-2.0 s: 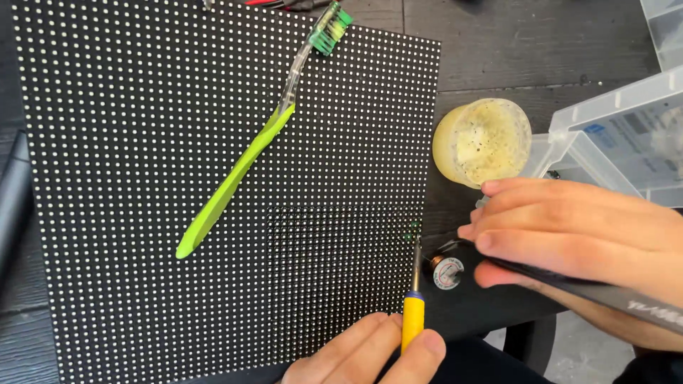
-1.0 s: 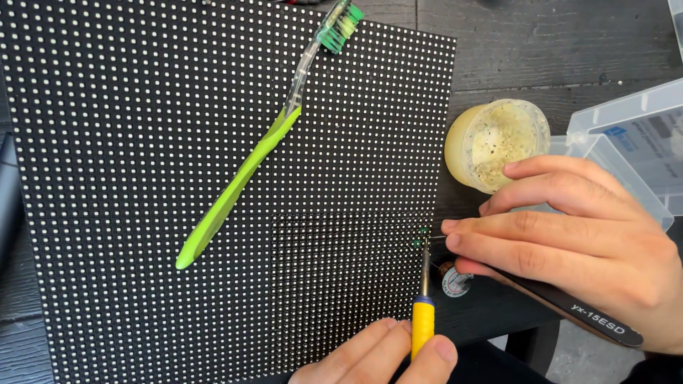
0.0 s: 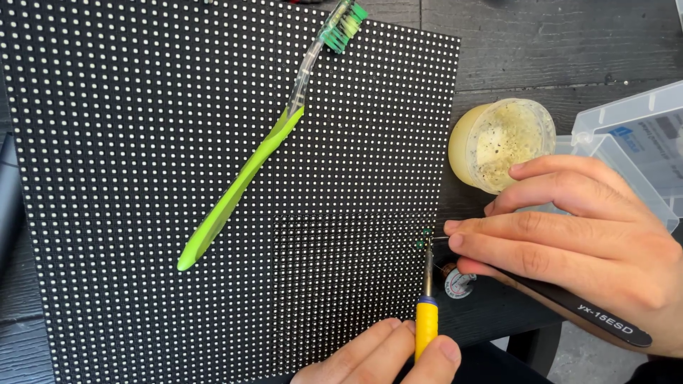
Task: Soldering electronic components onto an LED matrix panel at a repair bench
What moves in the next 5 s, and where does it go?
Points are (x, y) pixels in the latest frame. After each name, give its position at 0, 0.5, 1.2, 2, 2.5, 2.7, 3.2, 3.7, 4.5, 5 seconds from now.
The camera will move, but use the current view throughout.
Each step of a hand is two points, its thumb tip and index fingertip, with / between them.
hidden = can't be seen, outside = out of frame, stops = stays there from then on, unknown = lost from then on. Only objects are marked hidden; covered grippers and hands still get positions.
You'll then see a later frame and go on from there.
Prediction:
yellow and blue soldering iron: (427, 329) (427, 328) (427, 328) (427, 329) (427, 334) (424, 336) (417, 340) outside hidden hidden
black curved ESD tweezers: (551, 292) (550, 292) (551, 292) (550, 292) (551, 292) (549, 291) (560, 294) outside outside outside
right hand: (468, 270)/(449, 236) (464, 268)/(451, 239) (466, 270)/(449, 236) (469, 272)/(448, 237) (470, 271)/(450, 239) (469, 272)/(448, 238) (485, 274)/(460, 238) (561, 317)/(554, 274) outside outside

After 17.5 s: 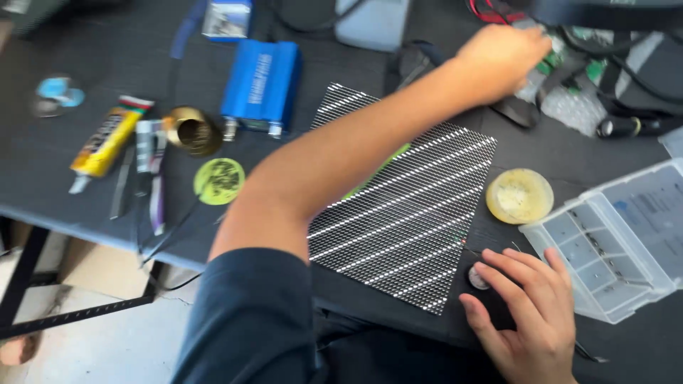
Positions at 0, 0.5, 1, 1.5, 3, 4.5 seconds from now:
yellow and blue soldering iron: (192, 21) (192, 21) (217, 0) (174, 4) (393, 192) (398, 212)
left hand: (521, 73)/(533, 57) (395, 40)/(396, 33) (197, 30)/outside (176, 25)/(182, 10) (406, 165)/(403, 164) (410, 175)/(409, 179)
right hand: (469, 293)/(481, 270) (497, 356)/(508, 325) outside/(588, 378) (573, 355)/(601, 338) (454, 220)/(462, 209) (453, 213)/(455, 214)

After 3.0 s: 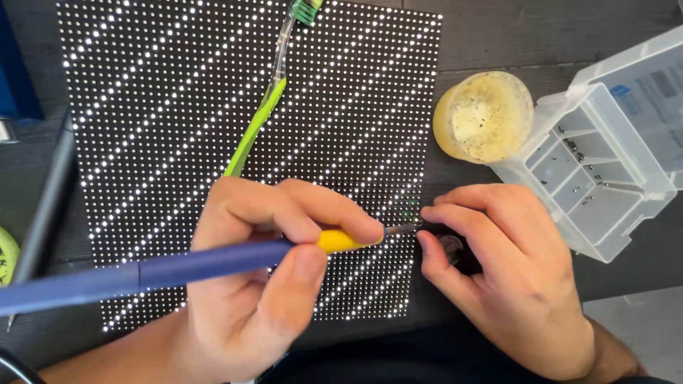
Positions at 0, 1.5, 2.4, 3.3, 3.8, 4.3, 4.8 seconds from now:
yellow and blue soldering iron: (304, 246) (325, 252) (330, 250) (313, 252) (311, 245) (313, 260) (317, 310)
left hand: (309, 248)/(302, 232) (326, 232)/(327, 237) (324, 230)/(328, 234) (309, 234)/(308, 235) (305, 240)/(305, 236) (320, 278)/(317, 257) (325, 312)/(321, 288)
right hand: (422, 231)/(430, 211) (416, 215)/(419, 215) (412, 215)/(417, 218) (417, 220)/(422, 219) (417, 212)/(418, 204) (441, 281)/(471, 258) (459, 287)/(463, 271)

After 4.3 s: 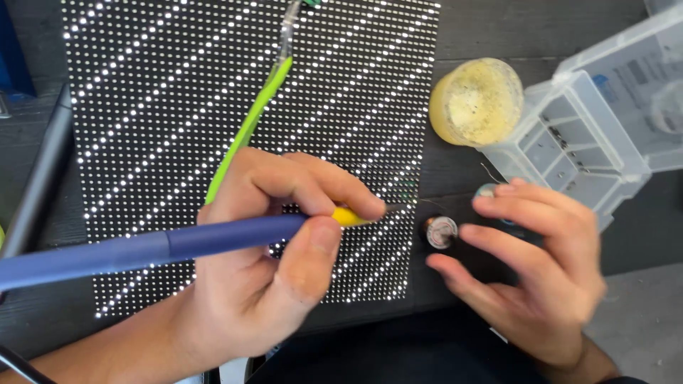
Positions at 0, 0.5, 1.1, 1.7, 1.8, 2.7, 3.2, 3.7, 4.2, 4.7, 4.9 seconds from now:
yellow and blue soldering iron: (315, 222) (325, 255) (318, 273) (322, 274) (321, 274) (333, 294) (303, 310) (306, 259) (327, 235) (326, 233) (322, 226)
black curved ESD tweezers: hidden hidden hidden hidden hidden (543, 261) (614, 306) (577, 205) (537, 201) (514, 195) (504, 189)
left hand: (328, 222)/(322, 209) (334, 251)/(328, 234) (331, 272)/(325, 251) (336, 278)/(327, 250) (335, 275)/(329, 252) (345, 295)/(333, 266) (317, 308)/(308, 289) (327, 270)/(319, 246) (349, 244)/(336, 248) (350, 234)/(336, 244) (340, 233)/(332, 239)
right hand: (436, 252)/(465, 227) (453, 257)/(457, 241) (431, 263)/(466, 203) (426, 266)/(470, 204) (433, 260)/(478, 203) (544, 273)/(547, 246) (585, 309)/(573, 300) (558, 227)/(583, 194) (506, 196)/(497, 186) (492, 197)/(481, 180) (483, 194)/(468, 179)

